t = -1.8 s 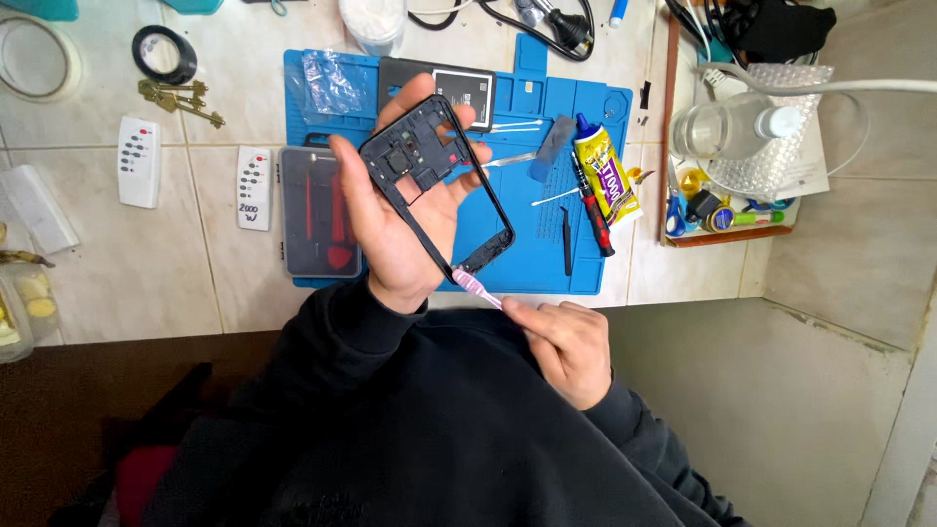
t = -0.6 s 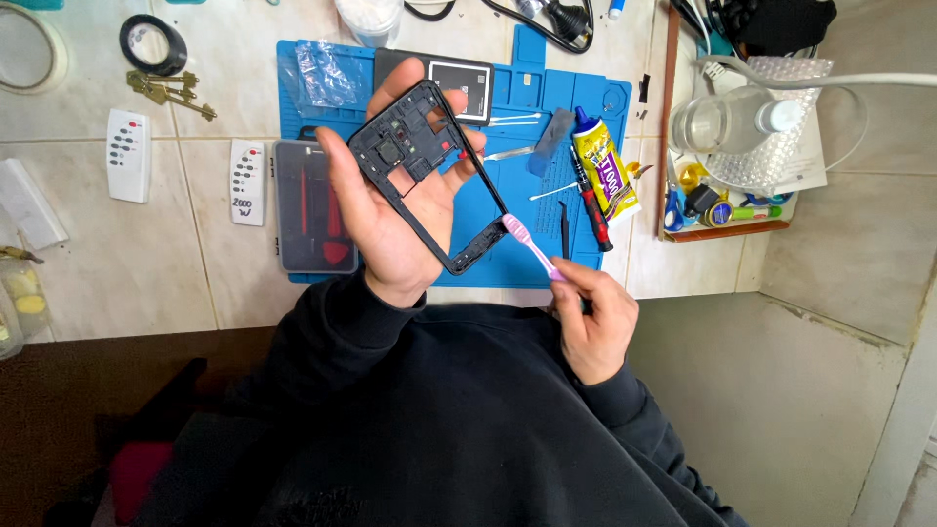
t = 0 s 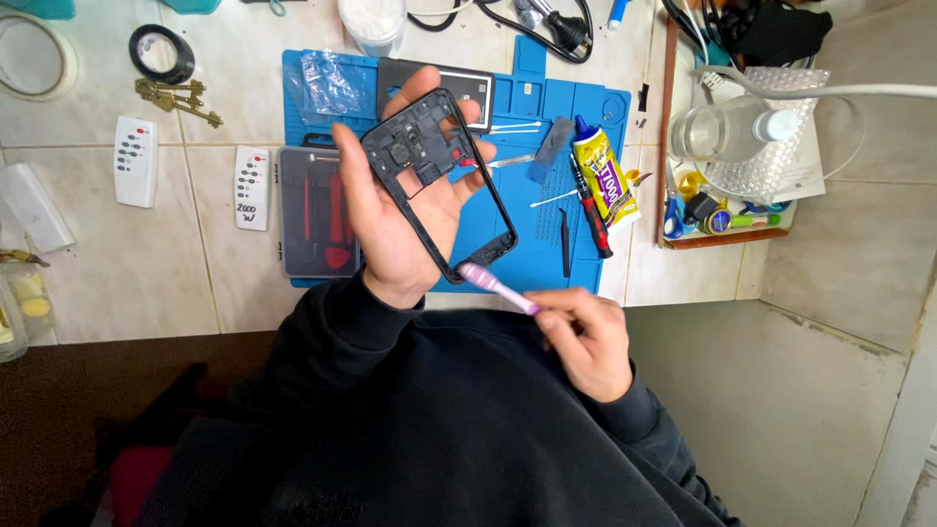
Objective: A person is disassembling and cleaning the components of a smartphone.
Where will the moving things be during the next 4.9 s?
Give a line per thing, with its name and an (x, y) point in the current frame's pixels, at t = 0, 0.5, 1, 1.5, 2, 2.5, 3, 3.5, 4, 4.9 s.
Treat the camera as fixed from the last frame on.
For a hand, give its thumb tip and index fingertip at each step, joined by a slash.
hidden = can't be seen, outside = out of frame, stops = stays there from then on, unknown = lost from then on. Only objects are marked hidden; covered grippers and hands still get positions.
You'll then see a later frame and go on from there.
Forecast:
black phone midframe: (438, 184) (453, 193) (460, 197) (474, 210) (477, 227) (472, 218) (483, 227) (487, 233) (474, 225) (463, 208)
pink and white toothbrush: (520, 300) (498, 297) (497, 290) (484, 269) (501, 202) (493, 245) (522, 230) (494, 236) (535, 243) (533, 247)
left hand: (335, 139)/(431, 77) (357, 133)/(460, 97) (365, 137)/(474, 103) (388, 150)/(495, 117) (415, 164)/(496, 138) (410, 155)/(492, 128) (427, 169)/(500, 136) (421, 172)/(506, 144) (411, 166)/(488, 133) (406, 152)/(472, 118)
right hand: (534, 317)/(520, 307) (516, 324)/(509, 289) (517, 319)/(506, 287) (501, 311)/(491, 272) (514, 255)/(506, 212) (518, 283)/(509, 242) (531, 258)/(538, 211) (514, 273)/(500, 237) (554, 283)/(543, 245) (544, 283)/(531, 246)

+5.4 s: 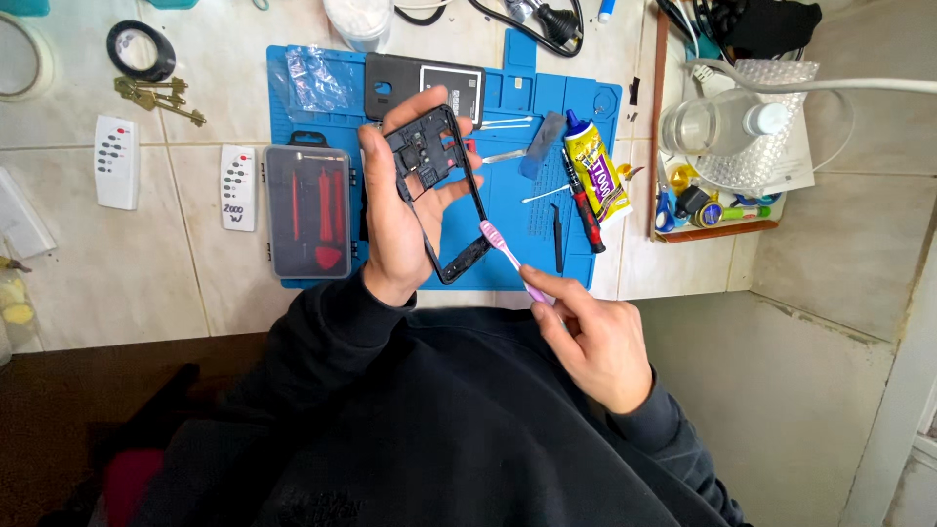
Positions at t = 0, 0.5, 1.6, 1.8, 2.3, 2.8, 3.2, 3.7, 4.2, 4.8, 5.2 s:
black phone midframe: (438, 192) (432, 189) (404, 183) (390, 180) (449, 229) (483, 257) (491, 236) (484, 236) (487, 238) stops
pink and white toothbrush: (521, 271) (517, 287) (534, 265) (534, 245) (511, 212) stops
left hand: (371, 142)/(440, 101) (338, 151)/(427, 93) (311, 156)/(394, 88) (286, 143)/(372, 77) (418, 166)/(449, 126) (460, 200)/(491, 185) (476, 225)/(476, 226) (476, 225)/(477, 220) (472, 227)/(475, 226) (480, 232)/(478, 227) (487, 225)/(485, 222)
right hand: (541, 309)/(529, 272) (539, 315)/(531, 279) (547, 305)/(534, 270) (537, 277)/(537, 235) (508, 259)/(514, 230) (510, 222)/(498, 236) (524, 212)/(518, 218) (507, 230)/(511, 230) (513, 235)/(516, 237) (519, 236)/(524, 240) (522, 238)/(528, 240)

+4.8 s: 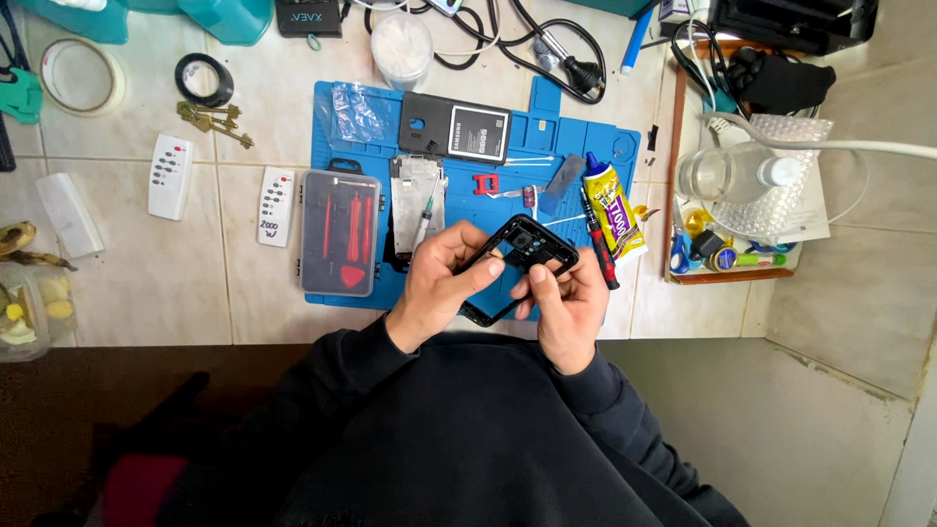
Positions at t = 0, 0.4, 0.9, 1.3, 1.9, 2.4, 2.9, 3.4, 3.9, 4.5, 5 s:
right hand: (538, 267)/(542, 272) (541, 270)/(546, 272) (537, 262)/(543, 267) (533, 263)/(539, 267) (535, 264)/(537, 268) (536, 266)/(538, 268) (537, 269)/(537, 269) (538, 264)/(538, 266) (529, 267)/(529, 269) (525, 252)/(526, 259) (522, 251)/(522, 257)

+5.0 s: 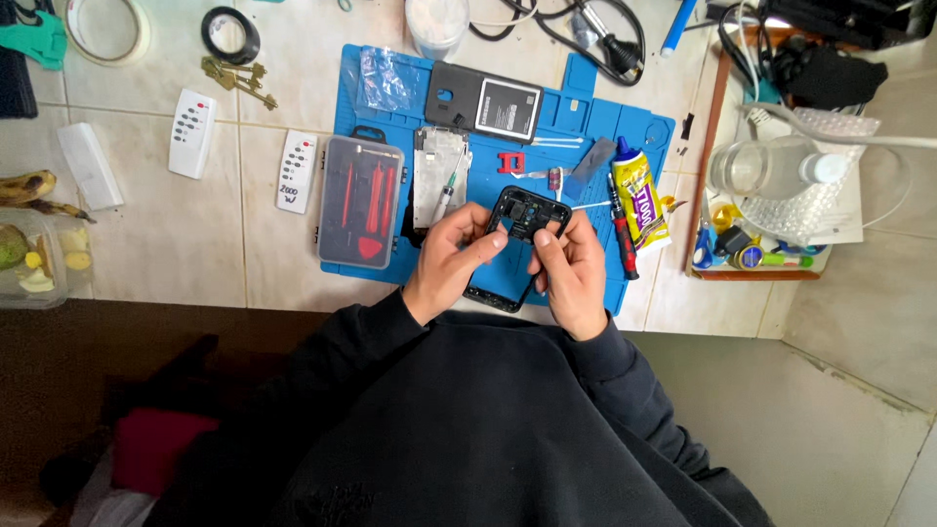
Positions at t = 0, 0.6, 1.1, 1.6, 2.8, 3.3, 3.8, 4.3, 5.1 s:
black phone midframe: (514, 247) (518, 247) (519, 249) (522, 252) (536, 260) stops
right hand: (545, 232)/(545, 238) (548, 235)/(545, 240) (549, 240)/(544, 244) (555, 237)/(547, 241) (519, 245)/(519, 252) (522, 242)/(524, 256) (520, 238)/(524, 250) (513, 250)/(515, 256) (517, 251)/(522, 264)

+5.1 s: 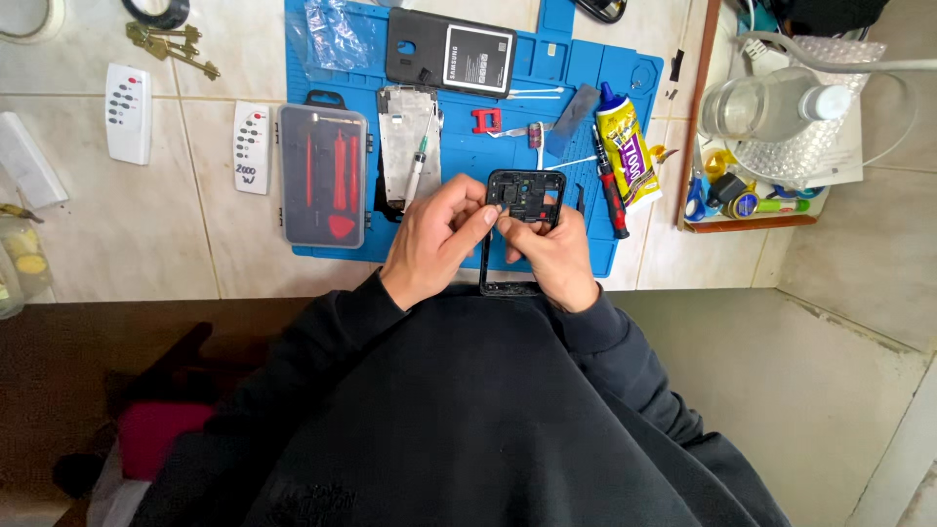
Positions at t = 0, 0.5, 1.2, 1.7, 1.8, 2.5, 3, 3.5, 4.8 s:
black phone midframe: (521, 230) (521, 230) (520, 229) (517, 228) (519, 226) (500, 221) (446, 156) (463, 190) (481, 238)
left hand: (490, 209)/(483, 218) (486, 207)/(484, 216) (486, 209)/(486, 214) (487, 206)/(484, 213) (487, 207)/(486, 212) (478, 216)/(474, 211) (423, 164)/(409, 144) (431, 175)/(426, 147) (433, 193)/(502, 201)
right hand: (496, 219)/(503, 233) (496, 220)/(505, 235) (500, 219)/(521, 239) (501, 215)/(516, 235) (504, 213)/(513, 230) (525, 210)/(520, 226) (489, 241)/(502, 231) (528, 201)/(517, 212) (503, 219)/(532, 184)

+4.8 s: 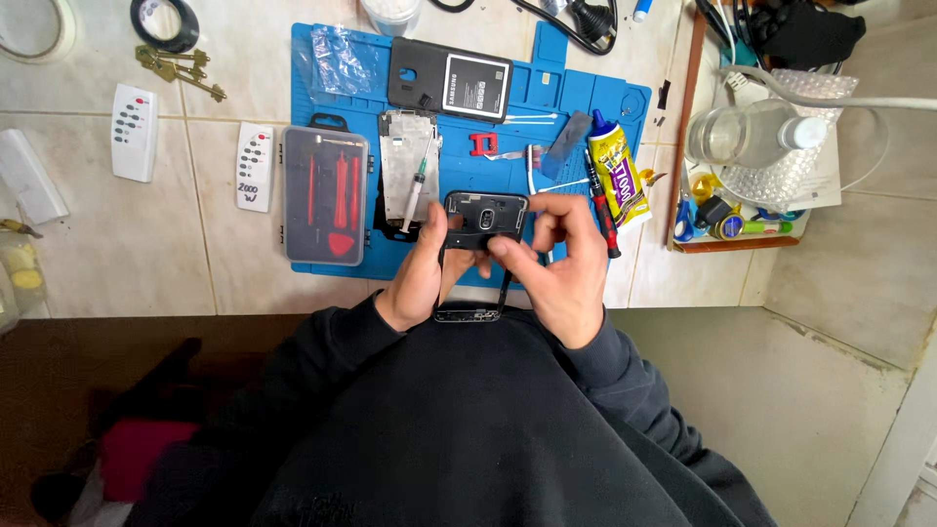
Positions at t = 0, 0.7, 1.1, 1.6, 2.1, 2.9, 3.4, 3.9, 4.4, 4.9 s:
black phone midframe: (479, 255) (426, 206) (357, 172) (373, 195) (444, 225) (425, 189) (421, 183) (428, 183) (469, 223) (487, 247)
pink and white toothbrush: (533, 201) (533, 201) (535, 209) (545, 237) (529, 225) (504, 291) (502, 279) (493, 289) (510, 238) (536, 226)
left hand: (433, 211)/(499, 219) (370, 166)/(464, 172) (272, 146)/(385, 102) (292, 162)/(407, 133) (382, 174)/(486, 166) (349, 143)/(467, 124) (341, 149)/(455, 112) (356, 153)/(459, 113) (410, 165)/(509, 163) (454, 180)/(519, 210)
right hand: (501, 237)/(528, 203) (579, 202)/(581, 207) (517, 232)/(547, 224) (542, 262)/(549, 259) (533, 242)/(528, 236) (517, 287)/(514, 285) (505, 295)/(502, 297) (492, 306)/(497, 311) (516, 251)/(517, 269) (546, 229)/(546, 243)

